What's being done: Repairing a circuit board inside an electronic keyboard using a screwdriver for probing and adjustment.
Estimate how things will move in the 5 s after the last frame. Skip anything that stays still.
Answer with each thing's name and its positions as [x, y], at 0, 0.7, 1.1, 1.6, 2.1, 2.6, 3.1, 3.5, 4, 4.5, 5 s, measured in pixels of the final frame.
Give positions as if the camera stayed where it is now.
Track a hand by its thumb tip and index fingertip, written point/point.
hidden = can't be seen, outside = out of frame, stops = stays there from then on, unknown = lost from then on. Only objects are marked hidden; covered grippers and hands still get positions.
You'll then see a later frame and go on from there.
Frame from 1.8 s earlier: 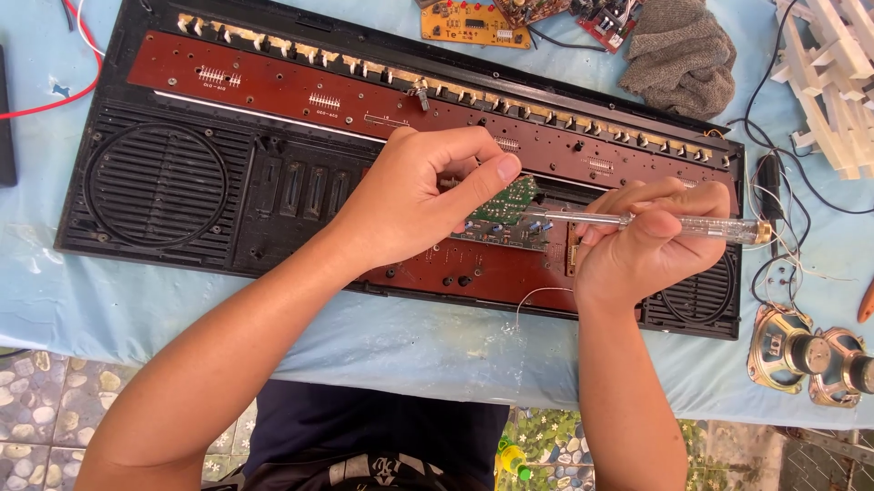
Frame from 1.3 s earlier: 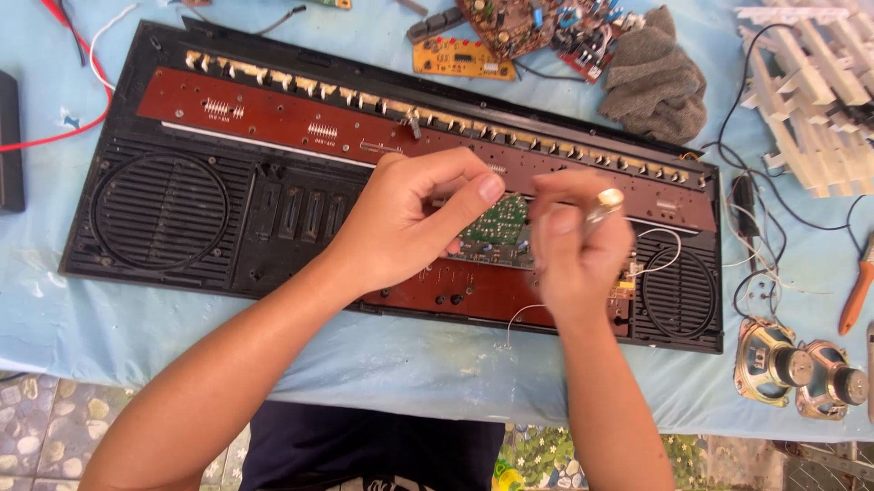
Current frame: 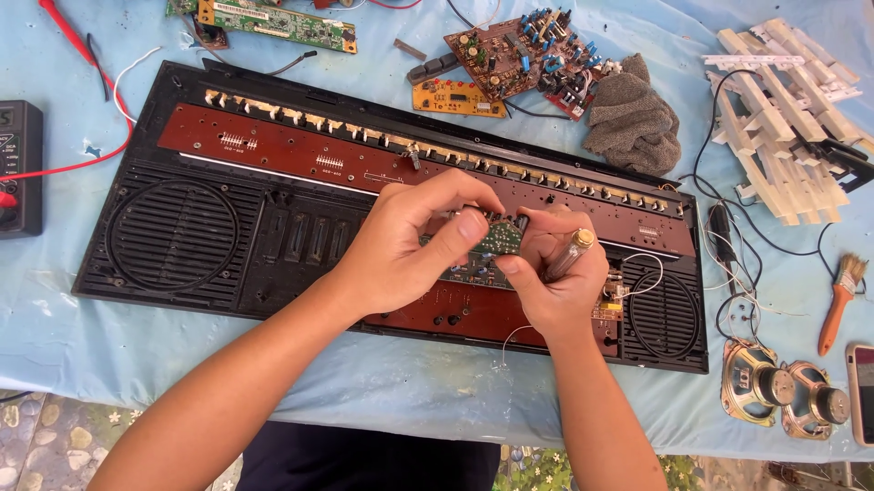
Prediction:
small green circuit board fragment: [497, 236] [485, 239] [498, 244] [490, 220] [475, 229] [479, 238] [478, 242] [486, 256] [487, 259] stops
clear-handled tester screwdriver: [563, 259] [558, 266] [605, 270] [563, 262] [589, 271] [611, 273] [601, 275] [608, 275] [601, 272] [604, 275] [608, 279]
left hand: [481, 218]/[498, 214] [499, 248]/[529, 192] [496, 228]/[517, 217] [491, 215]/[511, 196] [501, 235]/[511, 211] [502, 244]/[509, 231] [501, 251]/[508, 239] [508, 266]/[513, 250] [507, 270]/[511, 254] [511, 276]/[514, 259] [513, 275]/[515, 258]
right hand: [504, 257]/[532, 227] [508, 254]/[531, 206] [598, 262]/[579, 249] [522, 236]/[518, 236] [603, 248]/[575, 246] [676, 286]/[618, 261] [642, 292]/[607, 261] [685, 301]/[619, 256] [678, 292]/[606, 257] [682, 295]/[609, 259] [686, 311]/[616, 264]

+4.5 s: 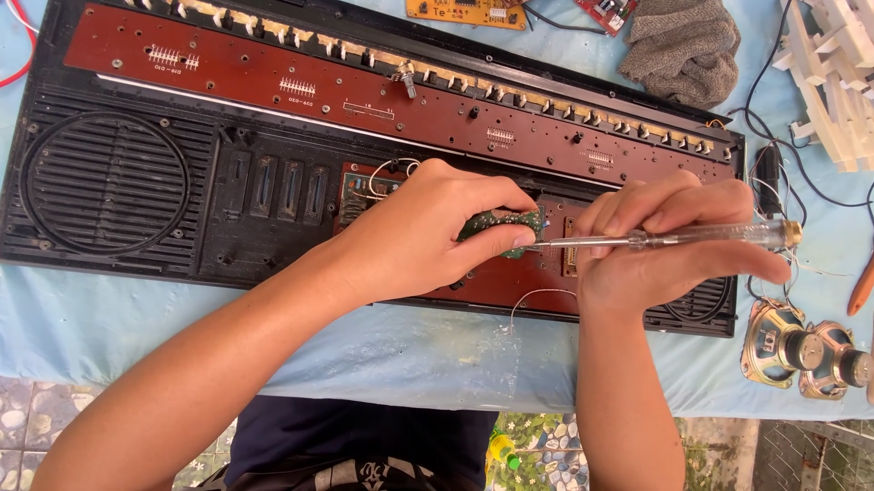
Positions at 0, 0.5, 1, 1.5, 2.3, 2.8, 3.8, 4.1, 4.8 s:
small green circuit board fragment: [503, 221] [504, 220] [526, 236] [531, 237] [525, 236] [527, 233] [526, 234] [525, 235] [467, 162]
clear-handled tester screwdriver: [653, 240] [659, 246] [690, 266] [705, 275] [679, 303] [674, 310] [674, 288] [677, 277] [570, 236]
left hand: [530, 237]/[534, 214] [533, 237]/[535, 213] [538, 253]/[557, 230] [539, 256]/[560, 236] [536, 250]/[556, 231] [533, 247]/[554, 226] [531, 249]/[554, 229] [532, 249]/[555, 229] [502, 155]/[505, 131]
right hand: [767, 274]/[659, 218] [772, 296]/[668, 225] [817, 332]/[700, 249] [837, 349]/[714, 261] [791, 420]/[699, 287] [774, 432]/[702, 294] [772, 402]/[694, 269] [798, 373]/[690, 263] [538, 169]/[534, 170]

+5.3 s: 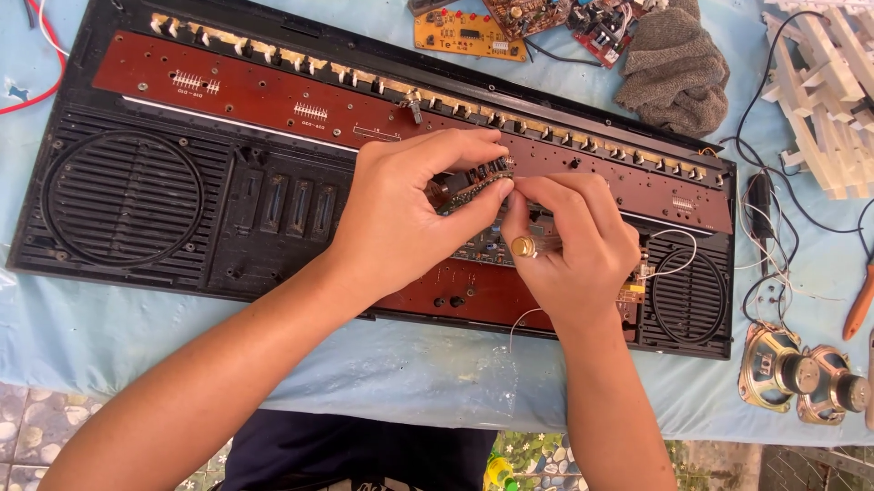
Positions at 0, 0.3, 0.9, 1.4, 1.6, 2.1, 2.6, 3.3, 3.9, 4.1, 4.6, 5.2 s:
small green circuit board fragment: [478, 183] [481, 181] [486, 178] [487, 181] [488, 180] [504, 179] [505, 175] [484, 177] [499, 188] [496, 188] [496, 181] [482, 189]
clear-handled tester screwdriver: [539, 245] [538, 236] [541, 230] [533, 229] [533, 227] [537, 229] [546, 236] [530, 231] [531, 237] [541, 240] [542, 245] [551, 245]
left hand: [506, 183]/[503, 157] [511, 184]/[509, 148] [509, 181]/[511, 150] [512, 187]/[513, 157] [512, 187]/[514, 159] [504, 172]/[511, 157] [501, 165]/[508, 153] [505, 174]/[509, 160] [496, 162]/[508, 160] [494, 156]/[511, 151] [493, 158]/[511, 153] [499, 173]/[516, 172]
right hand: [529, 181]/[522, 192] [535, 178]/[527, 188] [538, 180]/[531, 193] [537, 184]/[533, 197] [539, 187]/[535, 198] [539, 205]/[538, 204] [532, 180]/[532, 193] [535, 191]/[530, 199] [530, 195]/[535, 211] [532, 197]/[539, 214] [525, 188]/[525, 197] [529, 201]/[525, 207]

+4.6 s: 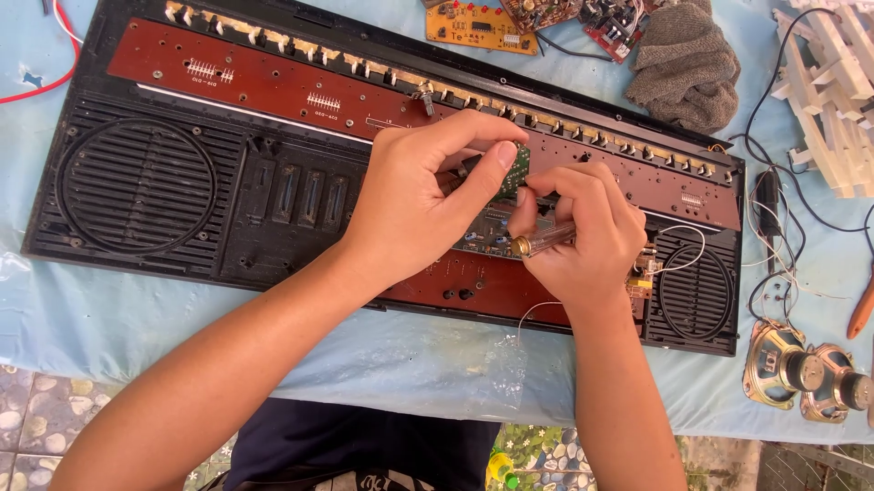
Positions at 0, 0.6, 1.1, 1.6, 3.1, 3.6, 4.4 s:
small green circuit board fragment: [509, 172] [495, 180] [493, 182] [513, 186] [485, 190] [485, 197] [483, 190]
left hand: [508, 148]/[526, 143] [513, 163]/[530, 162] [519, 169]/[532, 168] [518, 167]/[534, 169] [514, 172]/[529, 174] stops
right hand: [537, 180]/[537, 189] [539, 194]/[536, 199] [543, 199]/[540, 203] [543, 192]/[544, 206] [542, 197]/[538, 211] stops

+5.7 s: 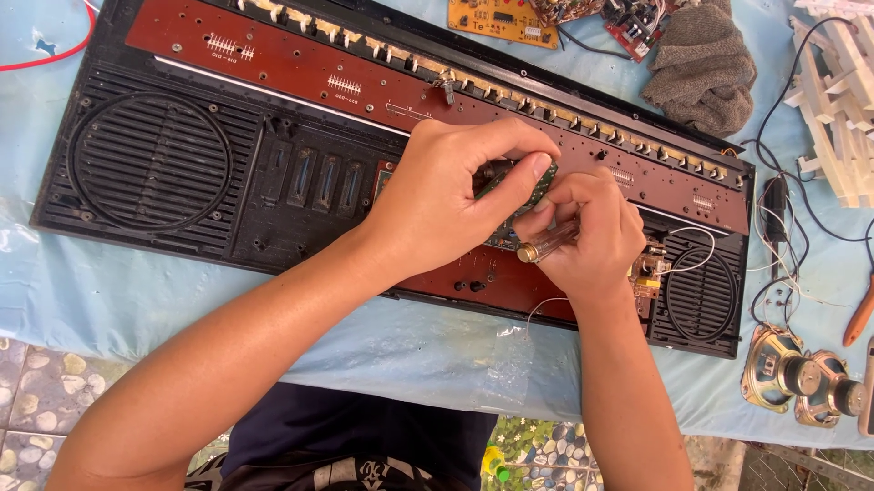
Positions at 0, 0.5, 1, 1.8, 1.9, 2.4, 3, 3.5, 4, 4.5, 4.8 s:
small green circuit board fragment: [526, 184] [505, 176] [507, 181] [538, 176] [540, 184] [526, 213] [531, 226] [576, 208] [554, 173] [567, 202] [591, 189]
clear-handled tester screwdriver: [556, 240] [561, 234] [587, 234] [599, 237] [585, 239] [578, 244] [593, 253] [616, 245] [628, 237] [608, 252] [626, 256]
left hand: [543, 157]/[555, 165] [544, 161]/[554, 166] [544, 166]/[555, 163] [546, 156]/[563, 153] [549, 149]/[567, 145] [554, 162]/[567, 160] [487, 67]/[464, 167] [557, 235]/[599, 158] [555, 209]/[557, 124] [555, 234]/[591, 121] [553, 192]/[566, 146]
right hand: [554, 191]/[556, 206] [554, 185]/[551, 199] [548, 187]/[550, 199] [562, 187]/[561, 180] [514, 238]/[583, 142] [501, 241]/[546, 166] [503, 265]/[586, 189] [543, 236]/[622, 177] [565, 239]/[639, 153] [566, 237]/[582, 172] [582, 223]/[588, 180]

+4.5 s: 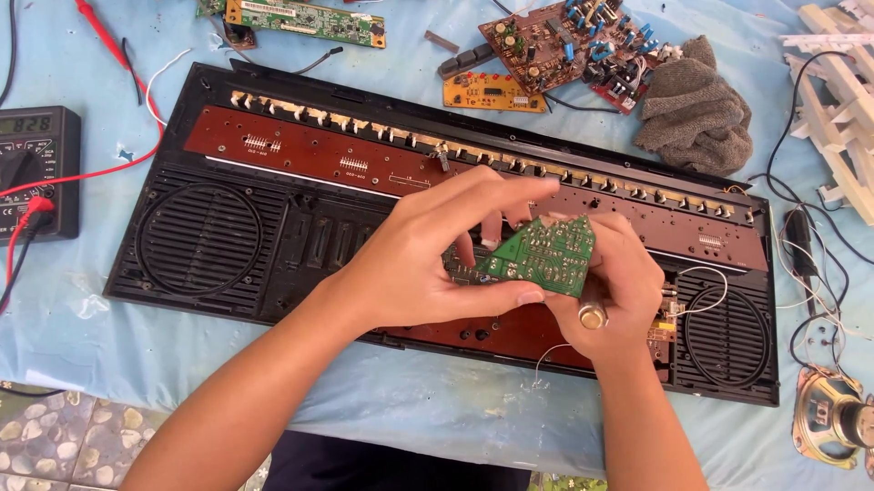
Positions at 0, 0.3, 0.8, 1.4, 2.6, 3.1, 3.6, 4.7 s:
small green circuit board fragment: [545, 255] [566, 242] [545, 225] [526, 185] [551, 218] [595, 264] [580, 291] [590, 287]
clear-handled tester screwdriver: [594, 299] [612, 302] [702, 267] [618, 234] [719, 206] [656, 200] [620, 209] [642, 210]
left hand: [533, 285]/[549, 186] [527, 247]/[528, 209] [486, 202]/[494, 214] [467, 163]/[475, 180] [490, 193]/[503, 204] [526, 276]/[530, 270] [556, 377]/[548, 268] [554, 398]/[535, 244]
right hand: [549, 287]/[565, 224] [563, 273]/[572, 232] [779, 259]/[710, 238] [662, 264]/[651, 238] [746, 273]/[748, 225] [598, 292]/[669, 242] [596, 309]/[627, 266] [600, 286]/[648, 267]

